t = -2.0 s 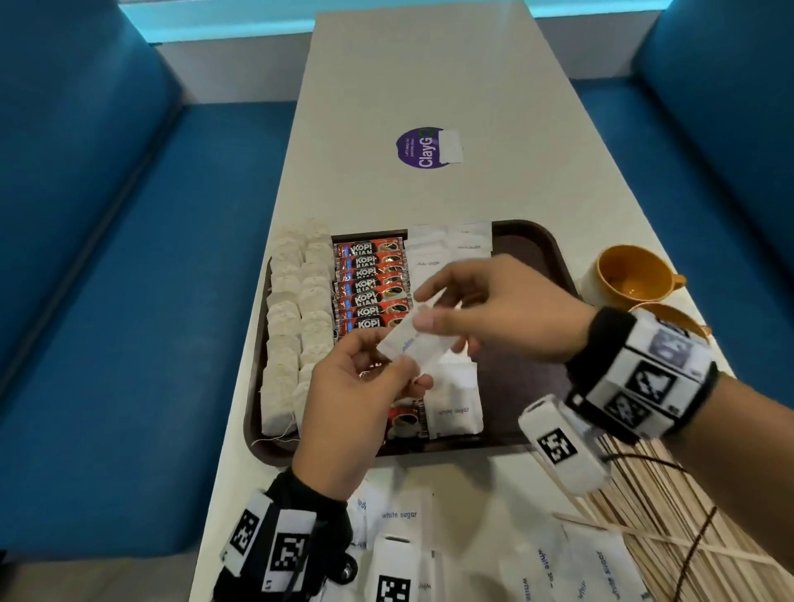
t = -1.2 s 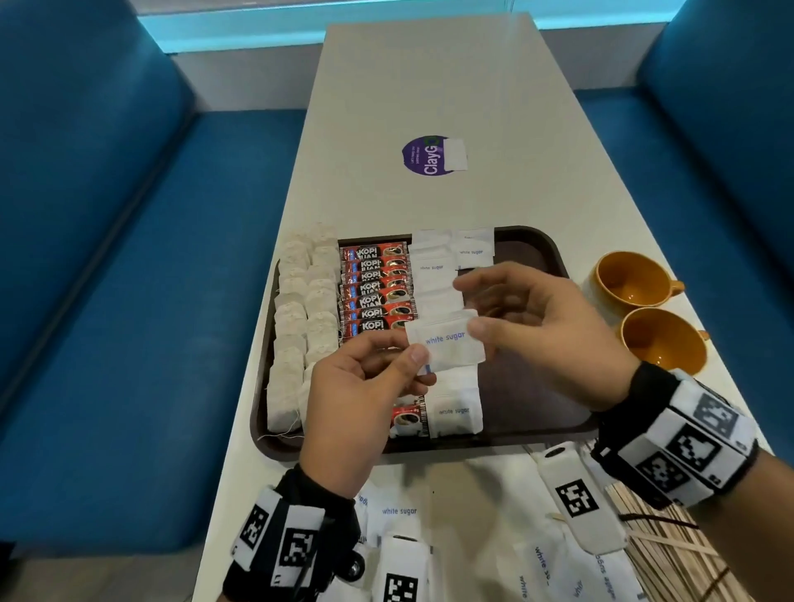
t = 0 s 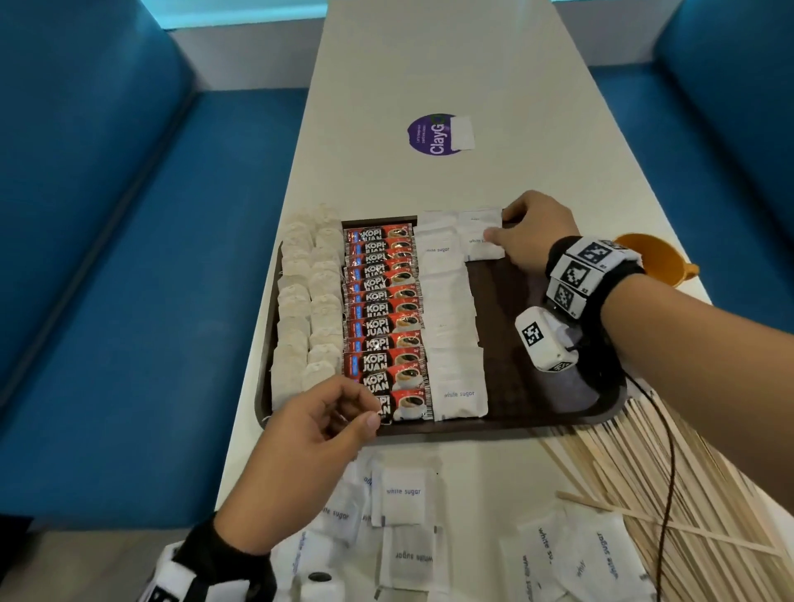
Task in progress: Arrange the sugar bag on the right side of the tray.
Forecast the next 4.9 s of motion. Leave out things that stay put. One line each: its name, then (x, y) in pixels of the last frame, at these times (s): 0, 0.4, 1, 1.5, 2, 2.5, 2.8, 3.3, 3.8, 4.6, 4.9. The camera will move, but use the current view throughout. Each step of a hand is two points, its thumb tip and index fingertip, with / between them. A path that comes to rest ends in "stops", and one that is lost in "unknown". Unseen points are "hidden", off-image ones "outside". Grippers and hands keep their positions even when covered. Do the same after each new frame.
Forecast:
bunch of white sugar packets: (366, 515) (366, 515) (341, 478) (326, 481) (303, 467) (364, 557) (368, 539) (366, 563) (370, 556) (347, 538) (368, 515)
small handful of white sugar packets: (407, 528) (407, 528) (407, 528) (412, 509) (416, 514) (406, 574) (412, 553) (438, 591) outside (420, 539) (409, 501)
left hand: (375, 415)/(381, 410) (336, 576)/(340, 486) (326, 505)/(319, 517) (299, 521)/(300, 503) (280, 519)/(265, 481) outside (356, 588)/(350, 583) outside outside/(371, 596) (327, 588)/(332, 542) (369, 580)/(369, 535)
right hand: (484, 230)/(503, 220) (420, 500)/(427, 453) (408, 508)/(391, 459) (430, 508)/(396, 469) (430, 512)/(401, 467) (398, 575)/(428, 557) (410, 579)/(413, 509) outside/(455, 569) outside (430, 546)/(378, 496) (407, 530)/(386, 460)

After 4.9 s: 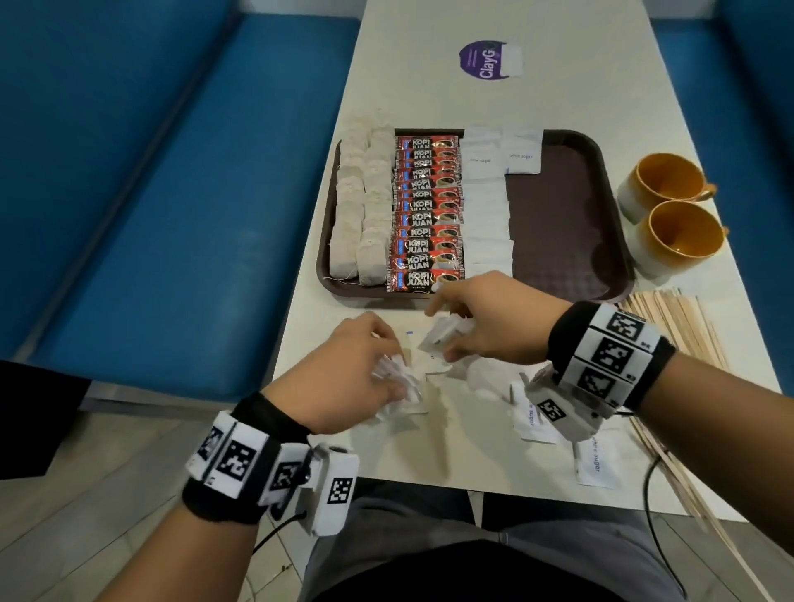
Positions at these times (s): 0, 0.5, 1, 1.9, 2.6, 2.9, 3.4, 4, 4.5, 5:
bunch of white sugar packets: (396, 382) (395, 405) (428, 322) (438, 297) (499, 267) (490, 243) (474, 230) (439, 204) (452, 195) (455, 195)
small handful of white sugar packets: (445, 335) (440, 342) (465, 313) hidden hidden hidden hidden hidden hidden hidden
white sugar packet: hidden hidden hidden (504, 284) (570, 233) (562, 202) (551, 166) (574, 118) (533, 152) (532, 152)
left hand: (410, 384)/(410, 360) (398, 401)/(396, 388) (411, 292)/(421, 288) (467, 285)/(474, 272) (504, 274)/(520, 234) (518, 242)/(505, 223) (510, 211)/(495, 200) (450, 194)/(450, 178) (461, 198)/(459, 172) (467, 196)/(464, 173)
right hand: (441, 356)/(426, 311) (456, 365)/(444, 338) (447, 337)/(456, 305) (505, 297)/(511, 296) (553, 241)/(542, 235) (540, 224)/(533, 217) (556, 199)/(547, 184) (579, 128)/(582, 120) (539, 161)/(537, 153) (537, 151)/(552, 138)

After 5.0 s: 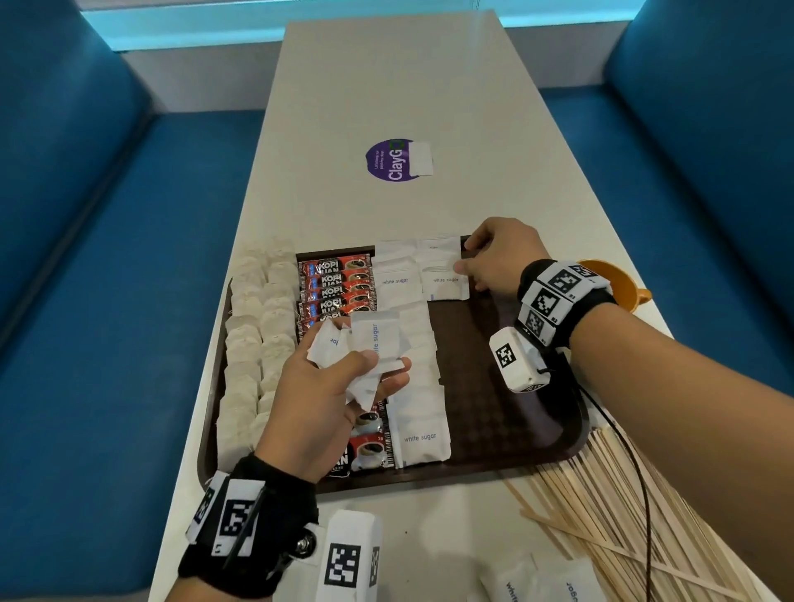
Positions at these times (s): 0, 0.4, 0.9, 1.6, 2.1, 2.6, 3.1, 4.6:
bunch of white sugar packets: (360, 354) (366, 357) (381, 373) (376, 380) (366, 380) (360, 384) (363, 387) (371, 398)
white sugar packet: hidden (416, 334) (433, 333) (442, 340) (435, 341) (469, 280) (446, 293) (445, 297)
left hand: (374, 356)/(369, 323) (406, 353)/(392, 325) (402, 349)/(403, 323) (413, 362)/(397, 345) (406, 364)/(393, 353) (383, 360)/(377, 344) (382, 370)/(378, 347) (405, 362)/(407, 366)
right hand: (455, 266)/(468, 251) (417, 342)/(420, 310) (435, 342)/(433, 336) (437, 357)/(429, 338) (455, 344)/(440, 344) (478, 283)/(490, 277) (454, 295)/(471, 280) (445, 346)/(435, 330)

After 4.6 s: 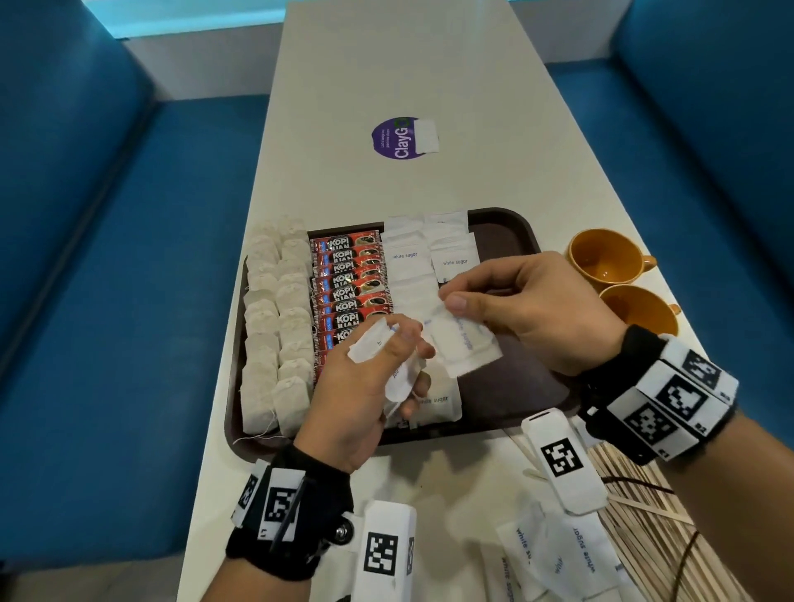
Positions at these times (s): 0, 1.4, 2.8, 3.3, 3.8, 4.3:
bunch of white sugar packets: (387, 357) (388, 358) (374, 349) (378, 365) (369, 357) (369, 350)
white sugar packet: (462, 339) (459, 272) (445, 263) stops
white sugar packet: hidden hidden (413, 331) (425, 332) (422, 329) (451, 332)
left hand: (419, 322)/(420, 329) (415, 335)/(412, 337) (402, 344)/(401, 303) (372, 309)/(402, 323) (410, 340)/(404, 329) (405, 321)/(393, 314)
right hand: (457, 306)/(446, 294) (470, 269)/(477, 261) (413, 302)/(422, 298) (440, 327)/(434, 316) (445, 331)/(435, 306) (435, 317)/(438, 310)

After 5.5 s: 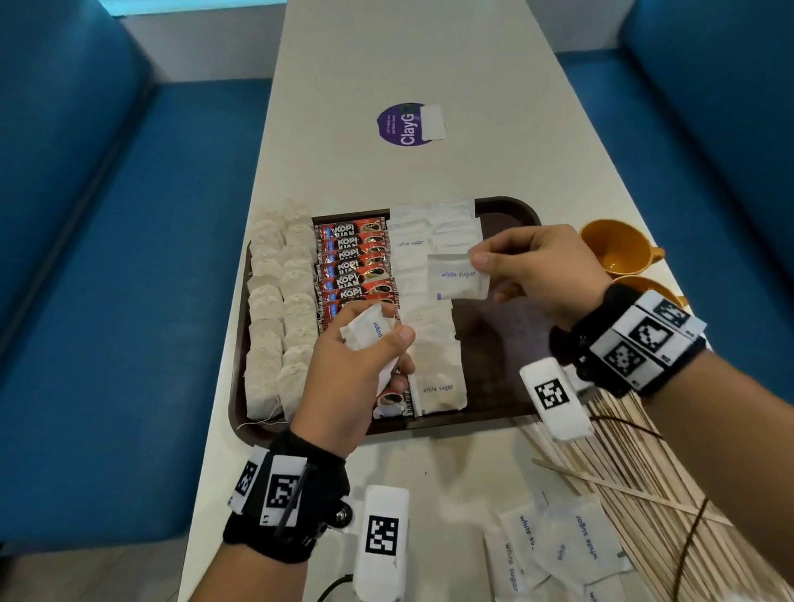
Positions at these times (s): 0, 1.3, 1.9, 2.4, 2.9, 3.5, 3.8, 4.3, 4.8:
bunch of white sugar packets: (372, 338) (388, 343) (385, 348) (388, 346) (386, 353) (373, 330) (370, 328) (369, 342) (374, 343)
white sugar packet: (457, 277) hidden (464, 262) (464, 262) (464, 262) (464, 262) (464, 262) (464, 262) hidden
white sugar packet: hidden hidden (445, 308) (453, 340) (440, 315) (437, 308) (447, 298) (472, 277) (470, 285)
left hand: (410, 331)/(398, 313) (402, 365)/(403, 300) (403, 330)/(390, 295) (434, 341)/(401, 294) (417, 322)/(404, 307) (426, 329)/(387, 311) (423, 331)/(388, 313) (410, 339)/(382, 317) (402, 349)/(384, 310)
right hand: (474, 259)/(472, 258) (444, 268)/(455, 264) (458, 313)/(453, 302) (459, 323)/(446, 292) (468, 323)/(468, 321) (462, 323)/(473, 285) (462, 305)/(465, 293) (481, 280)/(488, 265) (469, 289)/(493, 263)

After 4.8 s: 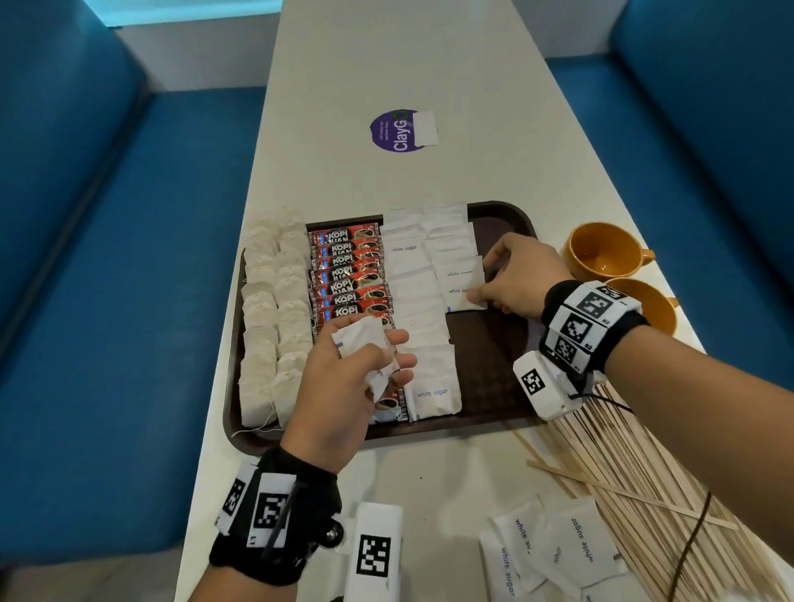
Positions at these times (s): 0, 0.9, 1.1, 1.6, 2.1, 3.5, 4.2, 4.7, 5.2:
bunch of white sugar packets: (367, 349) (377, 354) (373, 354) (383, 363) (361, 340) (378, 356) (394, 346) (386, 368) (393, 369)
white sugar packet: hidden (419, 349) (429, 344) (447, 338) (442, 337) (470, 303) (459, 314) hidden hidden
left hand: (395, 354)/(378, 316) (402, 321)/(411, 317) (399, 325)/(402, 319) (403, 326)/(415, 325) (418, 349)/(391, 322) (408, 347)/(403, 338) (415, 356)/(409, 321) (408, 330)/(422, 335) (412, 352)/(414, 335)
right hand: (462, 294)/(485, 267) (433, 357)/(433, 343) (448, 339)/(443, 336) (462, 342)/(455, 334) (454, 338)/(450, 316) (473, 309)/(481, 291) (438, 293)/(447, 292) (436, 327)/(438, 318) (478, 332)/(455, 333)

